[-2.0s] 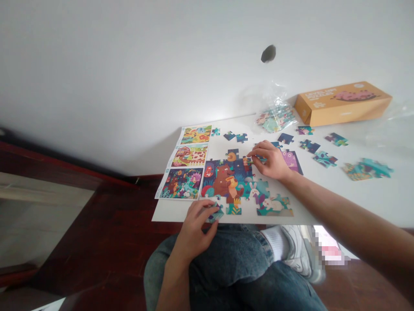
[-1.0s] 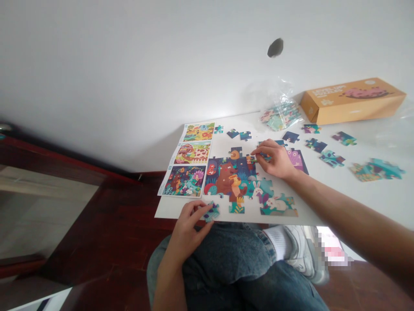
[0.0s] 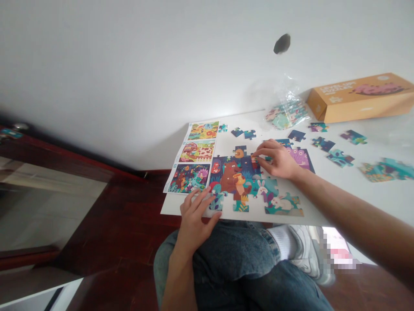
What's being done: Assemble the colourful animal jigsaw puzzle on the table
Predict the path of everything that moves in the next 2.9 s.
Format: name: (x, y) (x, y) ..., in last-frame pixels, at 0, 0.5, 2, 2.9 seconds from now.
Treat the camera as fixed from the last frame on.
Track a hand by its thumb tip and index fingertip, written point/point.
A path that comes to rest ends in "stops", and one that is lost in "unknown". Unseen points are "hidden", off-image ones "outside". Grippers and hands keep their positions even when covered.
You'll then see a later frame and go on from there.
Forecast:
left hand: (217, 211)/(216, 198) (218, 213)/(219, 204) (214, 216)/(219, 207) (214, 207)/(218, 200)
right hand: (258, 161)/(251, 160) (254, 175)/(245, 166) stops

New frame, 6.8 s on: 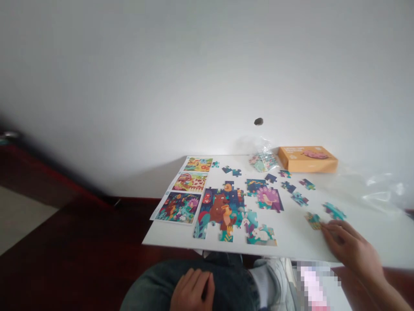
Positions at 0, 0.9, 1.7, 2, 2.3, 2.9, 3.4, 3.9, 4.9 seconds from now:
olive and teal puzzle piece: (314, 221) (311, 226) (290, 231) (290, 232) (290, 234) (286, 236) (279, 233) stops
right hand: (326, 231)/(324, 225) (310, 228)/(308, 214) (299, 236)/(291, 225) (290, 238)/(288, 224) (292, 243)/(286, 227) (286, 245)/(280, 237) (285, 245)/(277, 239) (286, 246)/(278, 240) (329, 217)/(330, 208)

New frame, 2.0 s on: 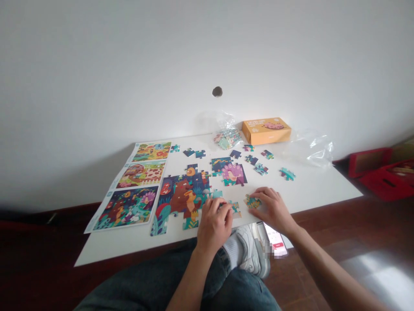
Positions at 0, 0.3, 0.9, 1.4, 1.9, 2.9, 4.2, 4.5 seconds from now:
olive and teal puzzle piece: (252, 203) (252, 205) (248, 209) (242, 207) stops
turquoise puzzle piece with orange back: (287, 174) (287, 174) (287, 174) (287, 174) (287, 174) (284, 174) (277, 185) (248, 201)
left hand: (230, 211)/(233, 209) (229, 211)/(233, 209) (229, 210)/(233, 209) (230, 214)/(239, 213) (230, 215)/(241, 213) (229, 214)/(242, 212) (229, 215)/(242, 210) (229, 218)/(226, 199)
right hand: (253, 208)/(251, 196) (255, 212)/(249, 200) (249, 217)/(244, 210) (248, 217)/(241, 213) (249, 217)/(242, 214) (284, 181)/(284, 173) (281, 184)/(279, 186) (252, 205)/(251, 194)

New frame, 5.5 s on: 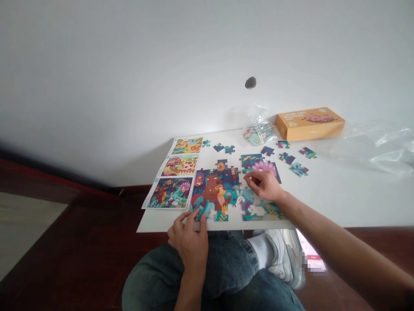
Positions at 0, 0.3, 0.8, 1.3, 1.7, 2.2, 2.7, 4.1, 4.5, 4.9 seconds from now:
left hand: (202, 216)/(198, 212) (206, 220)/(201, 216) (210, 223)/(206, 218) (206, 221)/(199, 209) (206, 222)/(196, 213) (203, 228)/(203, 214) (197, 235)/(208, 223) (198, 226)/(207, 215) (205, 227)/(199, 210) (203, 225)/(200, 212)

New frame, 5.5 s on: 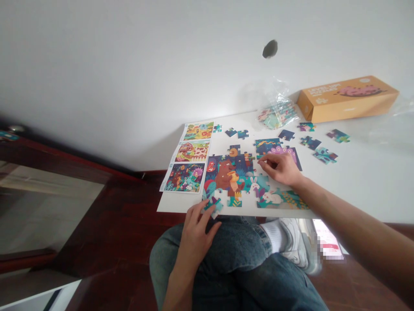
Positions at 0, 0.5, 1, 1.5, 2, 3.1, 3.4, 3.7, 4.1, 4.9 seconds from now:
turquoise puzzle piece with orange back: (217, 202) (191, 212) (212, 201) (215, 202) (219, 200) (221, 198) (221, 198) (213, 192) (242, 172) (262, 160)
left hand: (213, 218)/(216, 207) (191, 220)/(193, 213) (213, 211)/(217, 207) (217, 215)/(209, 205) (222, 208)/(214, 200) (224, 209)/(221, 200) (222, 207)/(220, 198) (213, 201)/(214, 194) (232, 175)/(234, 178) (250, 160)/(252, 158)
right hand: (262, 164)/(261, 167) (261, 163)/(261, 167) (262, 163)/(262, 167) (262, 163)/(262, 167) (262, 163)/(262, 167) (263, 163)/(262, 166) (263, 163)/(261, 166) (262, 163)/(260, 166) (259, 165)/(255, 163) (268, 156)/(268, 162)

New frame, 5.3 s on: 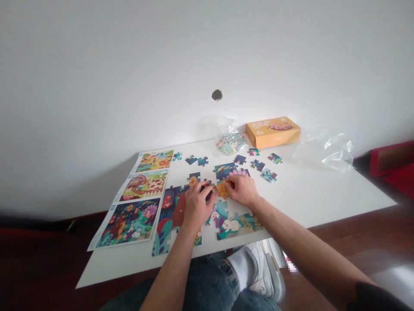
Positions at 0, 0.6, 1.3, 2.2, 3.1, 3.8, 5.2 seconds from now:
turquoise puzzle piece with orange back: (223, 189) (222, 189) (238, 152) (282, 181) stops
dark navy puzzle piece: (240, 159) (240, 159) (240, 159) (240, 159) (240, 159) (240, 159) (235, 166)
right hand: (227, 183)/(230, 189) (228, 183)/(229, 187) (249, 149)/(248, 155) (289, 176)/(287, 179) (281, 177)/(283, 176) (281, 177)/(283, 177) (235, 163)/(234, 161)

